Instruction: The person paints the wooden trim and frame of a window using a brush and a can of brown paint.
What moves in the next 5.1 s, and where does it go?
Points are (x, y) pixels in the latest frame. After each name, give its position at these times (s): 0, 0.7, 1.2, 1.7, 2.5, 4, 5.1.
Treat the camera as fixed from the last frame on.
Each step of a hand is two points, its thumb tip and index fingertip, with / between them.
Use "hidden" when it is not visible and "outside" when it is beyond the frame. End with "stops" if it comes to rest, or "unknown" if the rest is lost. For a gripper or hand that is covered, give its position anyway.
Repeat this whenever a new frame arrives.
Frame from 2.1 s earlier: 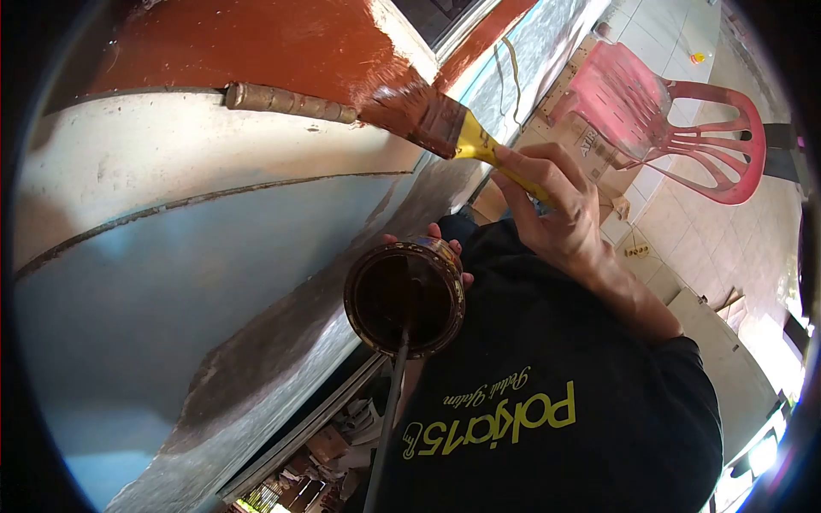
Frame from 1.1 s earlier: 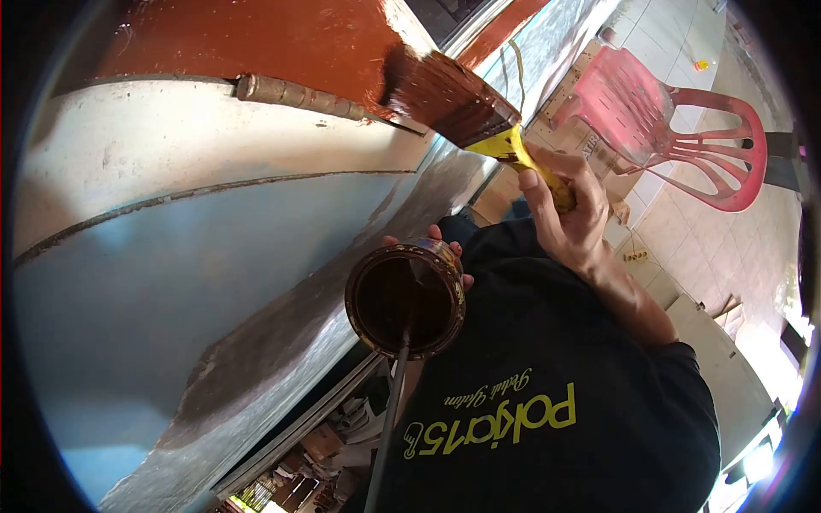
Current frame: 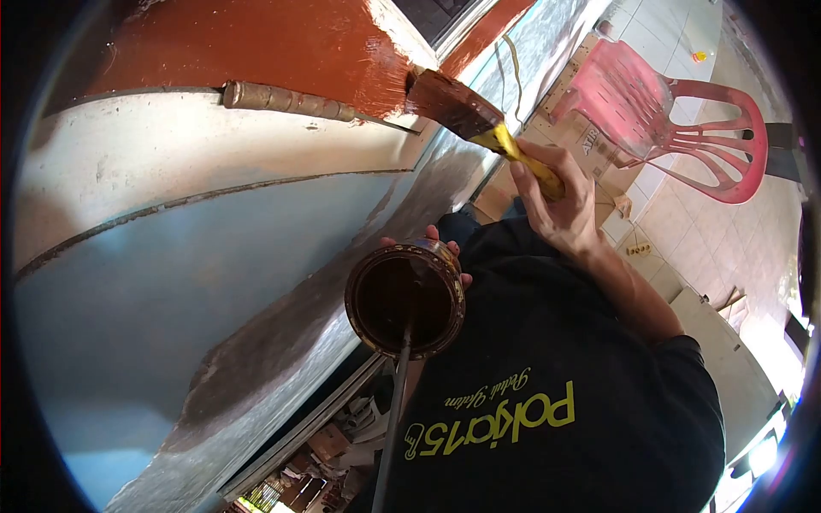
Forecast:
yellow-handled paintbrush: (490, 131) (494, 138) (640, 133) (594, 248) (505, 300) (576, 200) (535, 101)
can of brown paint with stirring rod: (404, 299) (406, 293) (442, 264) (467, 256) (472, 254) (455, 238) (458, 237)
left hand: (367, 263)/(398, 232) (383, 247)/(397, 222) (391, 249)/(412, 205) (388, 250)/(412, 198) (386, 252)/(407, 198) (399, 239)/(418, 199) (397, 246)/(412, 219)
right hand: (516, 167)/(521, 143) (529, 174)/(530, 150) (678, 192)/(686, 157) (689, 305)/(718, 222) (521, 343)/(551, 322) (676, 189)/(662, 161) (596, 129)/(595, 117)

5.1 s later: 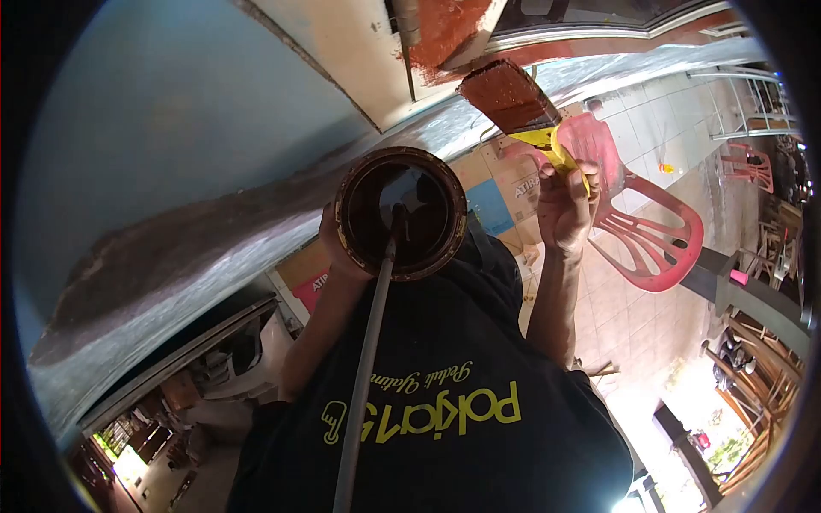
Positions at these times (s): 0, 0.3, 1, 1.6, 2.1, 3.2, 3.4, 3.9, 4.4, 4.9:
yellow-handled paintbrush: (536, 130) (523, 128) (531, 129) (518, 127) (513, 136) (512, 129) (525, 139) (506, 132) (502, 135) (523, 129)
can of brown paint with stirring rod: (399, 214) (393, 217) (397, 222) (379, 226) (376, 226) stops
left hand: (334, 200)/(364, 179) (329, 204)/(359, 181) (334, 203)/(361, 183) (337, 198)/(367, 180) (341, 200)/(373, 182) (342, 206)/(376, 186) (341, 208)/(376, 188) (342, 210)/(378, 189) (344, 211)/(381, 190) (346, 211)/(385, 189)
right hand: (575, 176)/(578, 167) (550, 173)/(560, 163) (553, 169)/(564, 165) (542, 173)/(552, 168) (535, 182)/(549, 180) (532, 184)/(548, 182) (543, 189)/(557, 190) (529, 181)/(543, 179) (531, 184)/(541, 181) (542, 177)/(552, 176)

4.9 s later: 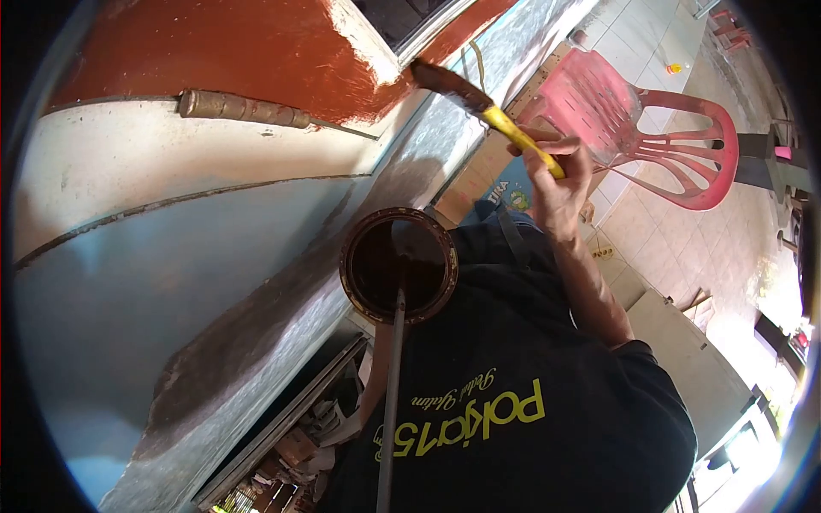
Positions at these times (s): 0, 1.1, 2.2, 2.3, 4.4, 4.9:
yellow-handled paintbrush: (488, 113) (500, 110) (505, 99) (518, 82) (507, 96) (457, 126)
left hand: (367, 257)/(393, 224) (373, 253)/(404, 218) stops
right hand: (529, 152)/(539, 146) (535, 152)/(546, 148) (547, 137)/(556, 134) (554, 127)/(563, 125) (524, 136)/(542, 126) (476, 164)/(490, 151)

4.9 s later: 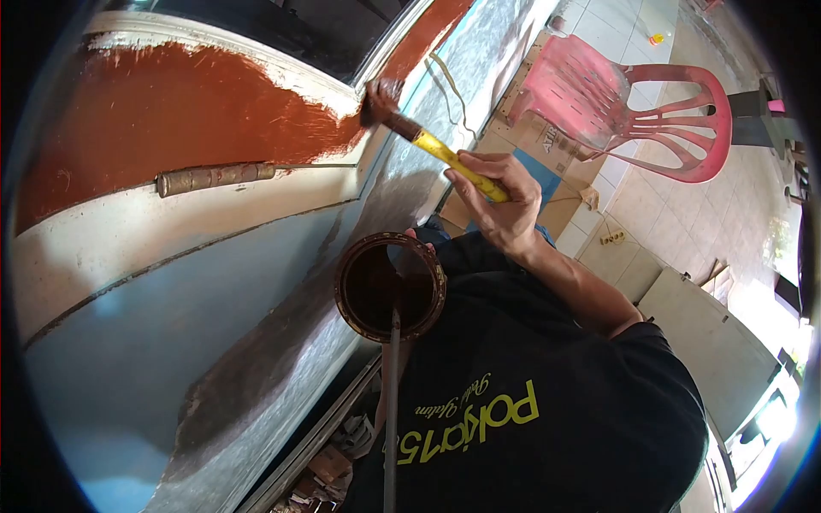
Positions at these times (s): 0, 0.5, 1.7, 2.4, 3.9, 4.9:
yellow-handled paintbrush: (427, 142) (429, 142) (437, 121) (461, 98) (477, 82) (486, 77)
right hand: (452, 177)/(463, 161) (467, 171)/(472, 155) (461, 160)/(477, 150) (491, 132)/(498, 117) (503, 110)/(511, 97) (500, 111)/(510, 100)

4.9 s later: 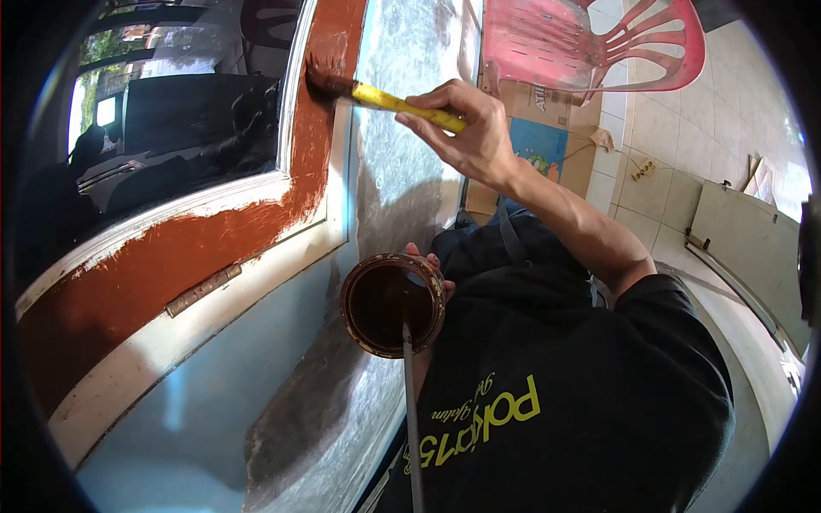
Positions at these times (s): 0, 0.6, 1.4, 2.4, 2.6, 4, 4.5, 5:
yellow-handled paintbrush: (378, 99) (366, 196) (385, 69) outside (398, 10) outside (367, 91) (358, 220)
left hand: (372, 297)/(387, 258) (377, 276)/(393, 242) (373, 281)/(386, 247) (377, 297)/(392, 259) (376, 296)/(389, 259) (373, 292)/(387, 256) (369, 299)/(385, 259) (372, 299)/(391, 263)
right hand: (406, 122)/(413, 106) (405, 207)/(400, 193) (418, 82)/(421, 65) (440, 6)/(456, 0) (422, 41)/(434, 27) (446, 12)/outside (399, 116)/(406, 100) (395, 235)/(392, 223)

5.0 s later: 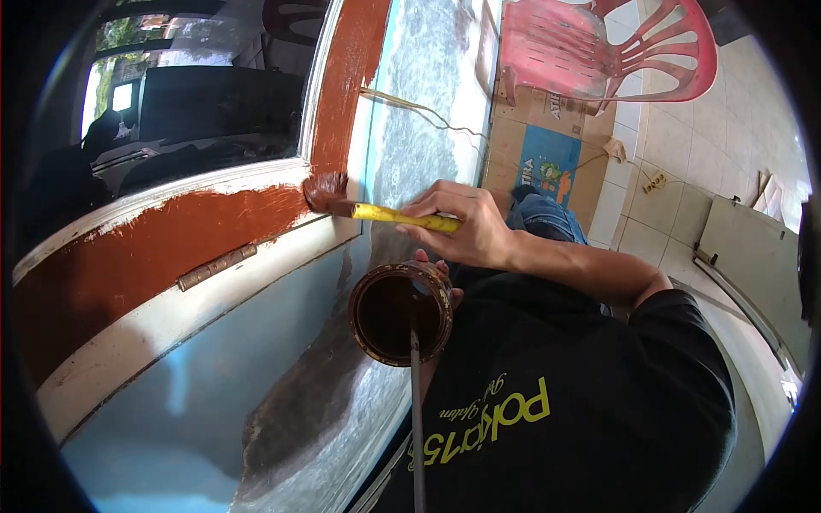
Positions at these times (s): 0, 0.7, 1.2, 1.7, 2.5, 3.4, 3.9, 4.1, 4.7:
yellow-handled paintbrush: (375, 213) (377, 156) (403, 157) (372, 211) (390, 202) (376, 194) (361, 198) (376, 192) (365, 195)
can of brown paint with stirring rod: (400, 314) (399, 316) (399, 312) (395, 326) stops
left hand: (383, 294)/(403, 259) (376, 301)/(392, 268) (372, 297)/(389, 261) (372, 303)/(392, 271) (366, 321)/(388, 283) (367, 326)/(383, 288) (366, 319)/(386, 282) stops
right hand: (410, 229)/(408, 217) (407, 183)/(417, 170) (435, 186)/(446, 171) (401, 232)/(408, 218) (436, 220)/(426, 189) (405, 210)/(405, 199) (392, 214)/(393, 200) (403, 207)/(407, 197) (394, 211)/(398, 203)

